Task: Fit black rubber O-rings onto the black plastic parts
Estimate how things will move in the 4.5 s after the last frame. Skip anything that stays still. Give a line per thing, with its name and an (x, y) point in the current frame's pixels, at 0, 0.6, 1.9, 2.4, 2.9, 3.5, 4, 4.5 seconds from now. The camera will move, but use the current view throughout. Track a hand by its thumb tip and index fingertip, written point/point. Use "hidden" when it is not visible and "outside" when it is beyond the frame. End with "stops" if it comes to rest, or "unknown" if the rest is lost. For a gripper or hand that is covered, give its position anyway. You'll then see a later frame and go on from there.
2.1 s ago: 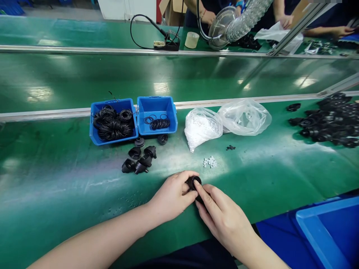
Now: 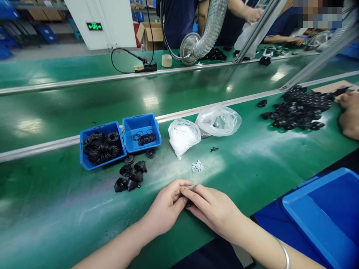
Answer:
black round plastic part: (188, 200) (263, 142) hidden hidden hidden hidden hidden hidden
black round plastic part: (150, 152) hidden (167, 157) (172, 192) (171, 197) (175, 204) (178, 204) (180, 203)
left hand: (189, 198)/(193, 188) (158, 166)/(156, 152) (167, 161)/(168, 156) (184, 195)/(174, 190) (186, 204)/(183, 192) (179, 213)/(186, 198) (177, 214)/(186, 194) (179, 214)/(187, 194)
right hand: (191, 204)/(182, 190) (255, 147)/(256, 143) (206, 163)/(205, 166) (205, 164)/(207, 166) (207, 162)/(208, 167) (183, 205)/(178, 204) (185, 210)/(177, 205) (187, 210)/(180, 205)

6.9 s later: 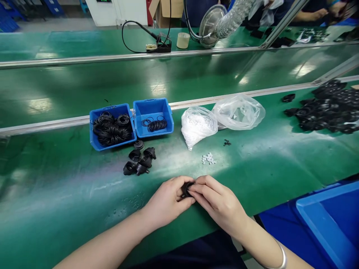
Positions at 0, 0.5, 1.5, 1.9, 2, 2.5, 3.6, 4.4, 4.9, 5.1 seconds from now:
black round plastic part: (188, 189) (188, 187) (191, 190) (193, 194) (217, 173) hidden hidden hidden hidden hidden
black round plastic part: (150, 153) (150, 153) (150, 153) (150, 153) (150, 153) hidden (182, 190) (190, 190) (179, 178) (178, 176)
left hand: (193, 201)/(196, 187) (189, 197)/(195, 185) (193, 188)/(198, 187) (192, 193)/(196, 175) (185, 184)/(185, 164) (157, 157)/(156, 147) (189, 177)/(189, 182) (204, 201)/(197, 185) (178, 168)/(191, 181) (176, 166)/(190, 180)
right hand: (197, 193)/(190, 190) (197, 203)/(187, 187) (203, 204)/(193, 182) (199, 201)/(194, 186) (219, 177)/(219, 164) (279, 142)/(281, 135) (221, 164)/(220, 167) (224, 168)/(223, 172) (223, 167)/(221, 172) (223, 169)/(220, 172)

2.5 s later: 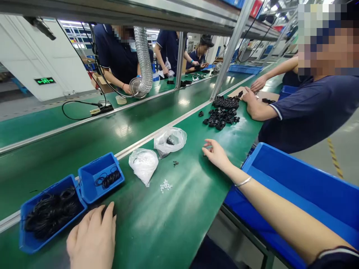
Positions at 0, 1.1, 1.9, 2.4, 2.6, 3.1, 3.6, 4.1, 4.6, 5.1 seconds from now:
black round plastic part: hidden (143, 238) (149, 233) (138, 226) (138, 224) (142, 226) (152, 228) (153, 228) (152, 224) (150, 223)
left hand: (111, 216)/(110, 204) (140, 221)/(145, 225) (156, 238)/(152, 223) (131, 217)/(148, 222) (130, 216)/(146, 222) (148, 226)/(147, 220) (154, 236)/(154, 215) (152, 237)/(154, 213) (156, 229)/(153, 217) (155, 228)/(152, 216)
right hand: (202, 149)/(202, 143) (173, 187)/(174, 191) (176, 190)/(178, 194) (174, 190)/(176, 195) (173, 192)/(174, 196) (165, 205)/(166, 210) (157, 229)/(152, 233) (156, 232)/(149, 233) (178, 168)/(177, 168) (180, 165)/(180, 166)

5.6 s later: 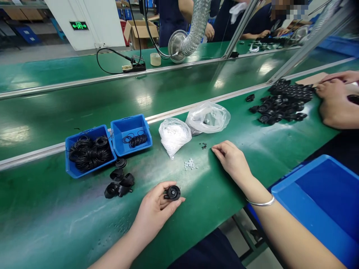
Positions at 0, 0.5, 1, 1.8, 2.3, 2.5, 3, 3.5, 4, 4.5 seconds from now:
black round plastic part: (173, 193) (173, 193) (173, 192) (173, 192) (171, 191) (171, 192) (175, 200) (254, 126) hidden hidden
black round plastic part: (128, 180) (128, 180) (128, 180) (128, 180) (128, 180) (128, 180) (128, 180) (131, 177) (136, 180) (159, 187)
left hand: (180, 201)/(176, 187) (181, 202)/(176, 188) (180, 201)/(177, 187) (177, 202)/(177, 186) (175, 199)/(175, 184) (177, 201)/(176, 185) (181, 208)/(178, 182) (131, 184)/(128, 174) (145, 182)/(141, 169) (154, 180)/(163, 178)
right hand: (214, 149)/(213, 151) (216, 150)/(214, 149) (212, 154)/(211, 156) (180, 198)/(171, 195) (184, 205)/(170, 190) (186, 205)/(172, 192) (182, 205)/(173, 193) (251, 133)/(261, 128) (230, 145)/(229, 143) (203, 168)/(201, 169)

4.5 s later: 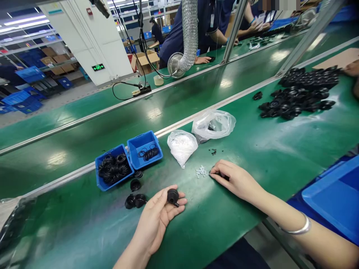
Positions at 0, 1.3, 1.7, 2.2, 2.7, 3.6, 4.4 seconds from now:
black round plastic part: (173, 197) (171, 195) (173, 197) (176, 205) (176, 200) (186, 204) (187, 203)
left hand: (167, 189)/(176, 187) (166, 187)/(172, 196) (167, 189)/(176, 190) (173, 196)/(177, 197) (172, 193)/(180, 192) (187, 216)/(188, 192) (191, 211)/(189, 193)
right hand: (215, 174)/(214, 176) (215, 174)/(215, 177) (216, 176)/(214, 178) (217, 176)/(215, 178) (211, 183)/(211, 187) (192, 208)/(189, 208) (222, 157)/(221, 155)

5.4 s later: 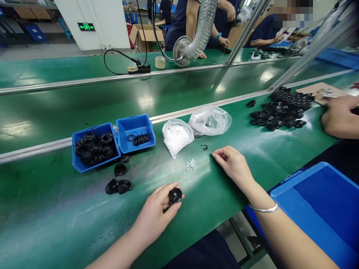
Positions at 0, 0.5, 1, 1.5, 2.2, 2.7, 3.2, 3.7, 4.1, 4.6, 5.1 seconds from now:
black round plastic part: (175, 196) (174, 193) (171, 194) (171, 194) (172, 193) (171, 193) (172, 193) (172, 196) (177, 202) (192, 206) (255, 125)
left hand: (178, 204)/(180, 186) (178, 203)/(178, 184) (176, 203)/(178, 184) (175, 205)/(178, 186) (176, 203)/(177, 184) (173, 203)/(177, 183) (173, 203)/(177, 183) (176, 197)/(180, 185) (179, 201)/(184, 188) (184, 210)/(184, 188) (137, 169)/(131, 155)
right hand: (212, 155)/(214, 158) (178, 192)/(176, 195) (184, 202)/(173, 192) (187, 208)/(174, 194) (188, 207)/(175, 193) (187, 208)/(173, 194) (189, 206)/(173, 193) (183, 205)/(174, 186) (179, 208)/(172, 196) (190, 207)/(185, 196) (243, 144)/(248, 137)

